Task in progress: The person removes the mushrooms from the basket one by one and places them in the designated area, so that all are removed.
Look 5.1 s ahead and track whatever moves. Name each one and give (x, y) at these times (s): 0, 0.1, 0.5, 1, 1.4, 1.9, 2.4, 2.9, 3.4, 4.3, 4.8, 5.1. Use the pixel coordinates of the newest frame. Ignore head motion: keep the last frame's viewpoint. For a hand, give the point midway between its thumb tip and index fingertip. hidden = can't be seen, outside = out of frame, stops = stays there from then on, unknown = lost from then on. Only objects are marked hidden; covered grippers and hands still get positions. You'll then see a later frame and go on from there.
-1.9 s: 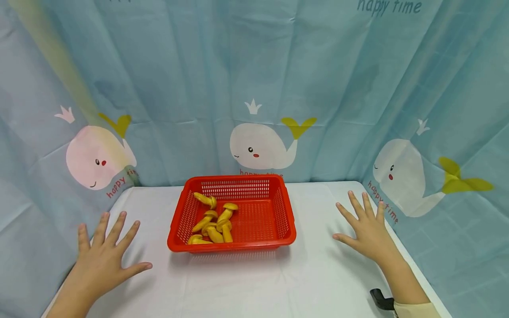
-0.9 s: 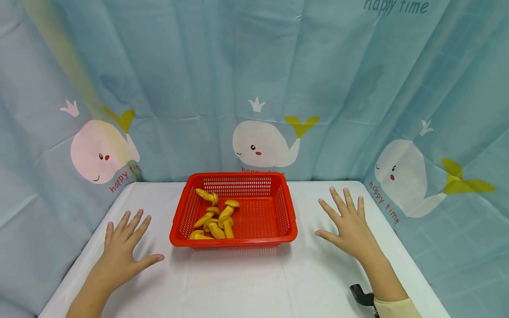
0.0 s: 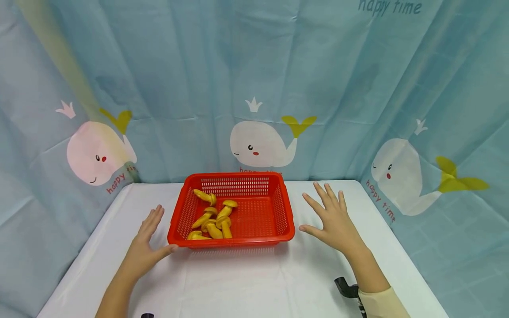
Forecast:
right hand: (298, 213) (296, 212) (289, 210) (279, 203) (268, 192) (250, 177) (231, 168) (227, 167) (224, 178) (220, 193) (221, 200) (221, 204)

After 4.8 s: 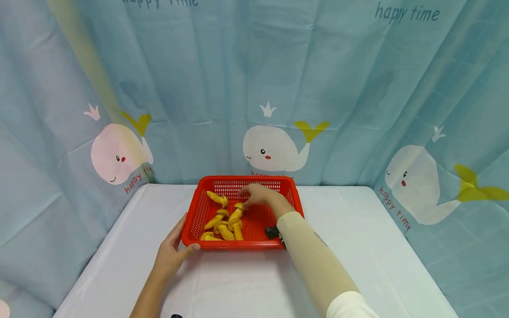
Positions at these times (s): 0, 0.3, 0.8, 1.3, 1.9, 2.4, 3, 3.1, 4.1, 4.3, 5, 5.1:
yellow toy mushroom: (237, 213) (237, 213) (237, 212) (237, 211) (239, 200) (241, 194) (252, 195) (254, 195) (287, 201) (298, 200) (315, 204) (315, 205)
right hand: (233, 202) (234, 205) (234, 208) (234, 206) (234, 195) (236, 189) (247, 187) (250, 188) (283, 195) (295, 193) (311, 197) (311, 198)

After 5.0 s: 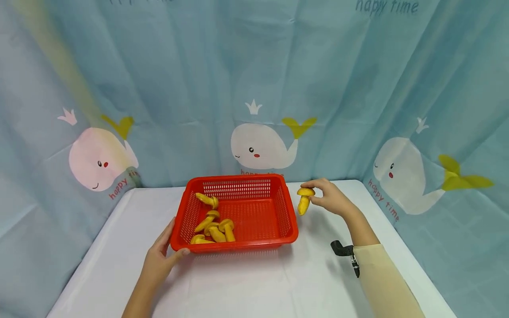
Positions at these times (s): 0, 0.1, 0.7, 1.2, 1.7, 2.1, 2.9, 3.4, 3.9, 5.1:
yellow toy mushroom: (305, 201) (305, 201) (306, 206) (305, 210) stops
right hand: (301, 193) (301, 194) (302, 199) (301, 203) (299, 206) (298, 206) (297, 191) (284, 180) (261, 170) (210, 180)

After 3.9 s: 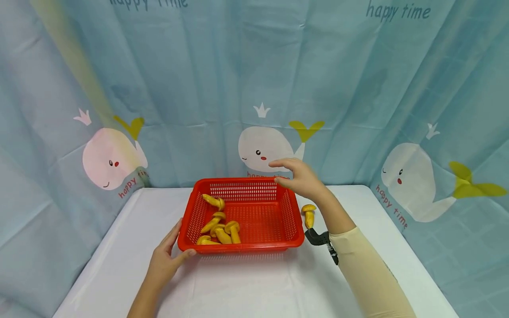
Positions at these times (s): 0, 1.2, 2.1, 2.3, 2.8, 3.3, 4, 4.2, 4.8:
yellow toy mushroom: (214, 201) (214, 201) (214, 201) (214, 201) (212, 202) (211, 207) (208, 215) stops
right hand: (267, 173) (217, 182) (211, 197) (212, 202) (211, 212) (212, 217) (213, 217) (214, 216) (213, 207)

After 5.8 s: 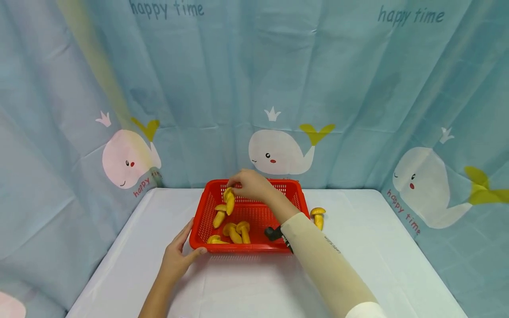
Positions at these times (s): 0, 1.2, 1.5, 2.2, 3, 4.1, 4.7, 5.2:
yellow toy mushroom: (230, 201) (258, 202) (266, 208) (287, 221) (308, 226) (331, 215) (336, 215) (336, 214)
right hand: (223, 191) (253, 190) (263, 195) (287, 208) (308, 213) (333, 205) (339, 206) (339, 205)

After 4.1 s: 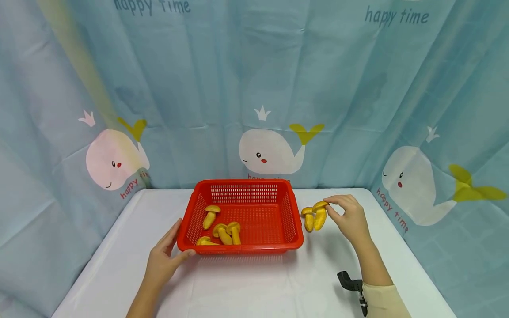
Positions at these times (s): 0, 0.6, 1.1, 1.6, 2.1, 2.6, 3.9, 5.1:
yellow toy mushroom: (321, 215) (326, 214) (326, 212) (325, 212) (324, 214) (328, 217) stops
right hand: (323, 205) (329, 205) (329, 204) (327, 204) (327, 207) (331, 210) (338, 207) (296, 218)

